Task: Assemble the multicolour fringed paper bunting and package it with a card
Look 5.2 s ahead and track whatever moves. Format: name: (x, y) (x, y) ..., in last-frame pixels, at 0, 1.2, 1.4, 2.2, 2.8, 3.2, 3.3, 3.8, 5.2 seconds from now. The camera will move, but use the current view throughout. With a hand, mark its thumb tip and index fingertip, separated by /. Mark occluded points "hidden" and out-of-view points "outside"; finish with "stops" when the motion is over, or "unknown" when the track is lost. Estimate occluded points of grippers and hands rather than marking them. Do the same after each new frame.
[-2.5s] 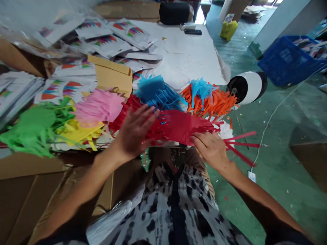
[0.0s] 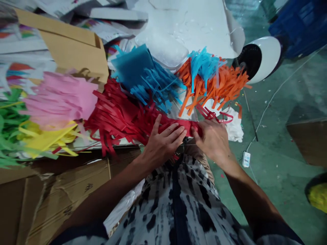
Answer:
left hand: (180, 142)/(191, 135) (179, 136)/(184, 133) (179, 135)/(183, 131) (171, 122)/(167, 125) (177, 132)/(183, 129) (171, 132)/(181, 131) (167, 131)/(176, 131) (181, 130)/(185, 127) (166, 125)/(170, 125)
right hand: (196, 127)/(198, 130) (198, 140)/(191, 134) (194, 136)/(190, 131) (193, 124)/(195, 127) (194, 131)/(186, 128) (201, 136)/(193, 128) (195, 133)/(189, 126) (195, 127)/(191, 126) (201, 129)/(193, 125)

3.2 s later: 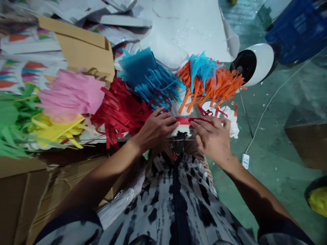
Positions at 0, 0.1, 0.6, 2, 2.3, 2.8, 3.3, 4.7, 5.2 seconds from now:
red fringed paper sheet: (184, 121) (183, 121) (188, 120) (181, 120) (187, 120) (183, 118) (181, 120) (186, 120) (180, 136)
left hand: (171, 127)/(180, 127) (168, 126)/(176, 127) (181, 125)/(185, 123) (167, 120)/(171, 121) (178, 122)/(181, 121) (179, 120)/(178, 120) (175, 121)/(172, 123) (174, 128)/(181, 127) (175, 144)/(180, 142)
right hand: (200, 131)/(192, 124) (194, 128)/(188, 122) (194, 123)/(191, 122) (199, 125)/(192, 121) (197, 126)/(192, 122) (187, 118)/(186, 120) (190, 120)/(189, 122) (197, 120)/(190, 116) (183, 142)/(177, 139)

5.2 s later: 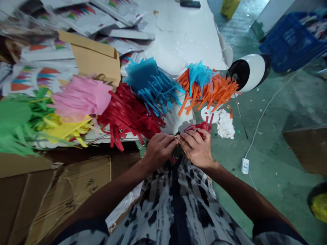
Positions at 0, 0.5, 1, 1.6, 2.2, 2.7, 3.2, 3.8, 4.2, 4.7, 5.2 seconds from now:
red fringed paper sheet: (180, 136) (170, 164) (170, 168) (142, 130) (140, 118) (140, 108) (138, 128) (145, 165) (124, 206) outside (149, 234)
left hand: (175, 144)/(180, 142) (181, 151)/(180, 155) (184, 142)/(176, 142) (150, 102)/(146, 106) (161, 104)/(160, 101) (160, 100)/(160, 105) (159, 115)/(160, 117) (166, 146)/(168, 149) (160, 168)/(162, 171) (166, 195)/(166, 204) (169, 190)/(171, 195)
right hand: (182, 141)/(176, 139) (188, 145)/(178, 149) (183, 131)/(177, 131) (185, 123)/(179, 117) (165, 73)/(165, 78) (170, 68)/(171, 70) (167, 105)/(166, 110) (177, 144)/(176, 147) (171, 165)/(170, 166) (183, 197)/(181, 199) (177, 190)/(177, 192)

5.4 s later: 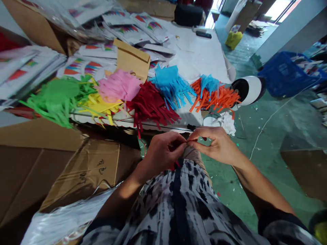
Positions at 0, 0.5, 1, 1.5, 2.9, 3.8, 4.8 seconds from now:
red fringed paper sheet: (178, 151) (179, 133) (183, 115) (199, 79) stops
red fringed paper sheet: hidden hidden hidden hidden (151, 101) (140, 103) (122, 73)
left hand: (186, 145)/(187, 146) (184, 129)/(182, 128) (181, 114)/(183, 114) (168, 115)/(169, 117) (154, 110)/(158, 102) (123, 110)/(125, 110) (114, 69)/(112, 66)
right hand: (190, 143)/(190, 144) (186, 129)/(186, 130) (209, 88)/(207, 93) (202, 96)/(200, 97) (228, 124)/(229, 126) (153, 104)/(152, 107) (132, 64)/(132, 66)

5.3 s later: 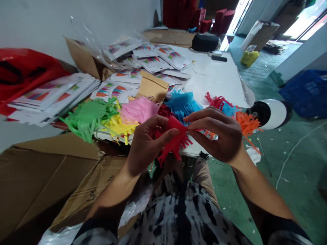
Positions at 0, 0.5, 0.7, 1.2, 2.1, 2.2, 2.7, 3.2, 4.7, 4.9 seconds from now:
red fringed paper sheet: (174, 135) (198, 128) (208, 138) (227, 130) (225, 165) (219, 144) (209, 139) (203, 138) (203, 143) (207, 143)
left hand: (180, 131)/(171, 127) (200, 125)/(191, 119) (205, 130)/(200, 122) (220, 136)/(215, 127) (215, 162)/(197, 155) (202, 138)/(191, 134) (204, 149)/(216, 139) (197, 137)/(203, 131) (197, 145)/(196, 145) (201, 145)/(198, 146)
right hand: (189, 134)/(185, 134) (231, 132)/(217, 130) (245, 129)/(231, 119) (242, 139)/(235, 131) (249, 165)/(255, 168) (242, 140)/(241, 142) (213, 133)/(213, 133) (224, 145)/(221, 128) (216, 152)/(209, 151) (218, 149)/(213, 149)

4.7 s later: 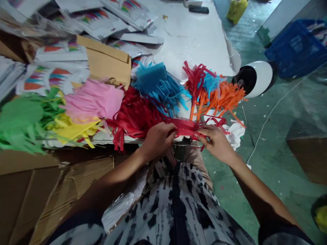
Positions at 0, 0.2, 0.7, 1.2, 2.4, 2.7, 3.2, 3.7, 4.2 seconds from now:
red fringed paper sheet: (184, 128) (188, 127) (184, 127) (186, 130) (190, 126) (192, 125) (184, 127) (190, 127) (190, 123)
left hand: (176, 132)/(176, 132) (180, 132)/(179, 132) (140, 128)/(146, 118) (178, 137)/(184, 133) (182, 127)/(187, 126) (181, 131)/(192, 130) (166, 132)/(173, 133) (183, 134)/(186, 134) (185, 131)/(184, 132)
right hand: (198, 136)/(191, 136) (200, 132)/(195, 132) (207, 137)/(201, 133) (204, 137)/(198, 136) (198, 124)/(200, 124) (233, 118)/(228, 110) (199, 140)/(192, 133) (197, 135)/(190, 132) (193, 132)/(188, 128)

